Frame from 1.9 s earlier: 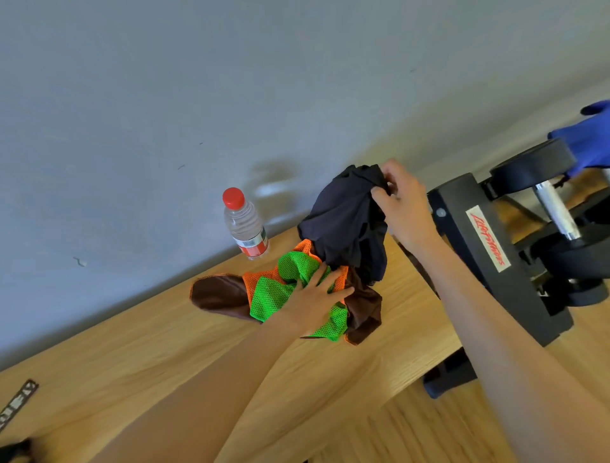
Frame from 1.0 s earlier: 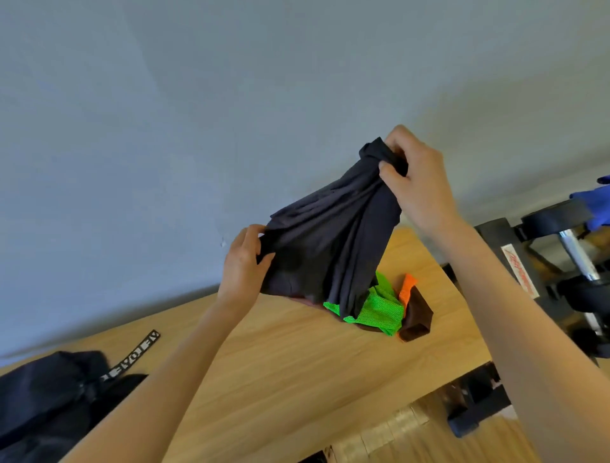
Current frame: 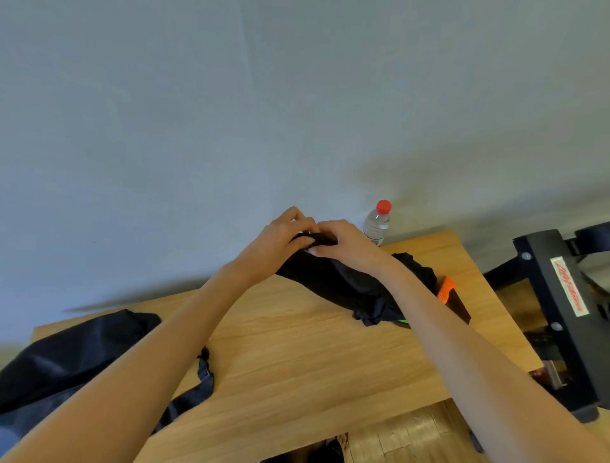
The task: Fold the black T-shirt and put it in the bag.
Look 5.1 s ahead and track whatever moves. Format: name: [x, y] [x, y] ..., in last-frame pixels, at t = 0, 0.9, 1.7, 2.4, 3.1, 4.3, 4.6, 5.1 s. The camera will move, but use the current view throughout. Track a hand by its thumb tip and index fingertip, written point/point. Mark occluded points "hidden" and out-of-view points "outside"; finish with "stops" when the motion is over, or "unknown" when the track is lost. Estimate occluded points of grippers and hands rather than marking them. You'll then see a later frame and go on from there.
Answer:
black T-shirt: [329, 274] [233, 246] [253, 305] [279, 323] [288, 325] [255, 297] [236, 271] [189, 206]
left hand: [312, 237]/[318, 235] [138, 174]/[136, 186] [204, 354]/[202, 357] [266, 353]/[267, 346] [298, 318]/[297, 307] [139, 279]/[146, 281] [94, 241]/[112, 236] outside
right hand: [307, 248]/[309, 246] [301, 196]/[322, 198] [334, 256]/[324, 270] [326, 345]/[330, 334] [301, 373]/[311, 373] [368, 267]/[355, 264] [372, 208]/[352, 202] [401, 58]/[386, 48]

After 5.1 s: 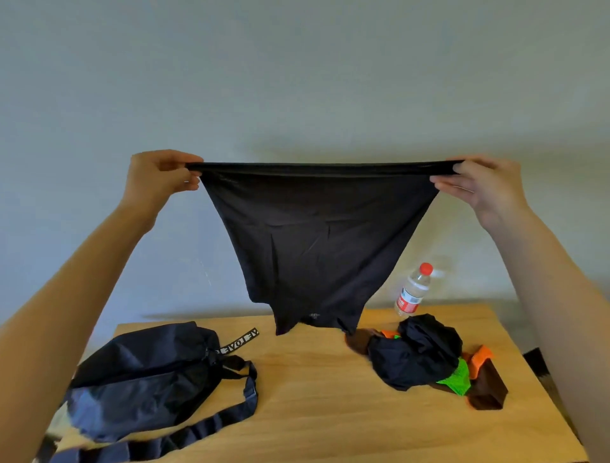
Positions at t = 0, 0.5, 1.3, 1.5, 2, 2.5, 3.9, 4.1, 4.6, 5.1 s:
black T-shirt: [313, 239] [310, 298] [326, 397] [325, 399] [323, 392] [323, 399] [327, 395] stops
left hand: [188, 177]/[201, 161] [201, 268]/[205, 266] outside outside [298, 408]/[304, 377] [298, 412]/[297, 404] [267, 361]/[264, 359] [265, 352]/[262, 350] stops
right hand: [455, 171]/[447, 165] [438, 270]/[433, 266] outside/[419, 459] outside/[411, 455] [342, 405]/[335, 376] [340, 407]/[336, 400] [385, 356]/[389, 341] [381, 356]/[385, 347] [374, 345]/[380, 341] [383, 352]/[386, 340]

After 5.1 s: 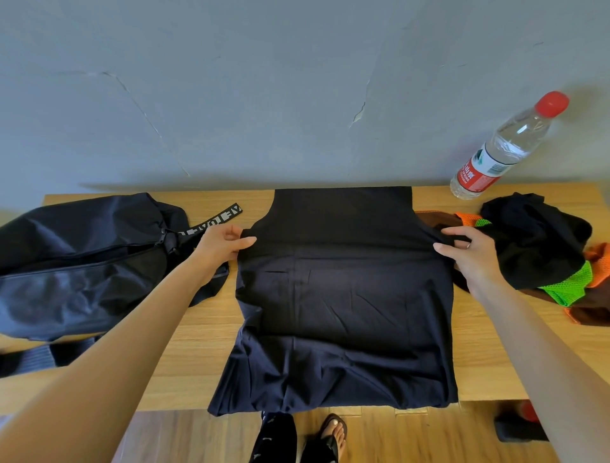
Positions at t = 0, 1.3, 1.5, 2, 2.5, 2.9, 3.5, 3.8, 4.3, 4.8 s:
black T-shirt: [343, 301] [346, 301] [347, 302] [347, 302] [346, 301] [345, 300] [346, 285] [352, 196] [355, 52] [370, 196]
left hand: [253, 241]/[254, 238] [269, 256]/[272, 239] [270, 255]/[267, 247] [270, 256]/[265, 252] [248, 240]/[247, 234] [249, 231]/[251, 223] [201, 163]/[213, 145] [153, 88]/[157, 50] outside [94, 140]/[106, 138]
right hand: [433, 246]/[439, 230] [441, 246]/[434, 245] [442, 246]/[435, 245] [442, 246]/[435, 245] [442, 247]/[443, 245] [450, 237]/[451, 238] [517, 179]/[510, 161] [580, 99]/[584, 74] outside outside

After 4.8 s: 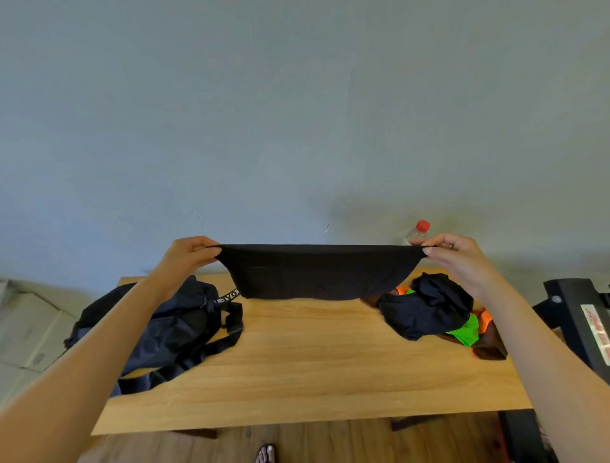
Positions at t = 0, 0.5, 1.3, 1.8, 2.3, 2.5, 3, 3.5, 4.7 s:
black T-shirt: [317, 271] [325, 337] [315, 341] [313, 337] [313, 332] [313, 321] [315, 316] [315, 316] [310, 333]
left hand: [218, 253]/[223, 252] [222, 328]/[229, 327] [236, 325]/[238, 324] [246, 313]/[245, 301] [295, 344]/[293, 312] [294, 330]/[293, 300] [326, 339]/[328, 316] [324, 327]/[304, 297] [289, 301]/[284, 279]
right hand: [423, 252]/[422, 249] [430, 315]/[427, 312] [387, 309]/[383, 307] [364, 303]/[365, 291] [336, 331]/[333, 305] [334, 322]/[334, 295] [353, 304]/[350, 286] [356, 320]/[343, 302] [321, 314]/[321, 286]

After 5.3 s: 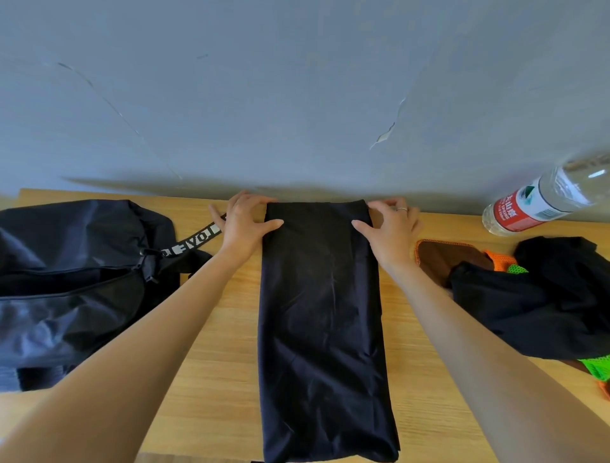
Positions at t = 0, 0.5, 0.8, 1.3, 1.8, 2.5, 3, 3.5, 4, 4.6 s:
black T-shirt: [324, 329] [323, 321] [324, 312] [325, 301] [331, 368] [329, 368] [320, 361] [321, 347] [339, 289] [332, 306]
left hand: [278, 217]/[273, 200] [274, 206]/[273, 202] [269, 196]/[266, 177] [264, 206]/[265, 197] [261, 361]/[266, 356] [253, 402]/[259, 409] [246, 361]/[259, 353] [283, 284]/[278, 278] [291, 255]/[298, 236] [269, 314]/[287, 316]
right hand: [355, 217]/[368, 204] [357, 208]/[359, 203] [363, 201]/[365, 181] [382, 209]/[385, 197] [409, 350]/[406, 344] [390, 405]/[390, 409] [390, 371]/[375, 380] [368, 302]/[378, 295] [397, 268]/[397, 255] [401, 330]/[381, 334]

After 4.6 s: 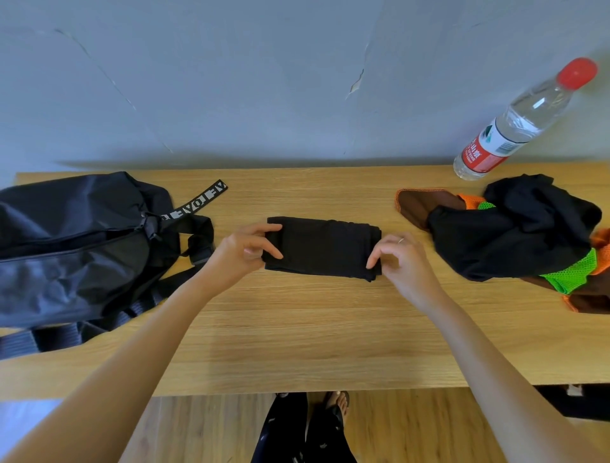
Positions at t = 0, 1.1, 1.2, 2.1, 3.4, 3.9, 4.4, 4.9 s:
black T-shirt: [322, 248] [327, 235] [330, 232] [267, 208] [19, 263] [33, 261] [30, 267] [28, 266]
black bag with lettered zipper pull: [71, 248] [71, 248] [71, 248] [71, 248] [71, 248] [71, 248] [62, 254] [48, 255]
left hand: [266, 262]/[282, 258] [284, 221]/[277, 193] [284, 218]/[276, 192] [220, 224]/[226, 190] outside [57, 296]/[73, 243] [67, 305]/[85, 255] [63, 299]/[76, 250]
right hand: [386, 264]/[368, 266] [365, 227]/[382, 202] [371, 223]/[385, 197] [305, 222]/[301, 181] [57, 269]/[39, 229] [117, 243]/[97, 204] [98, 217]/[97, 203] [79, 205]/[88, 192]

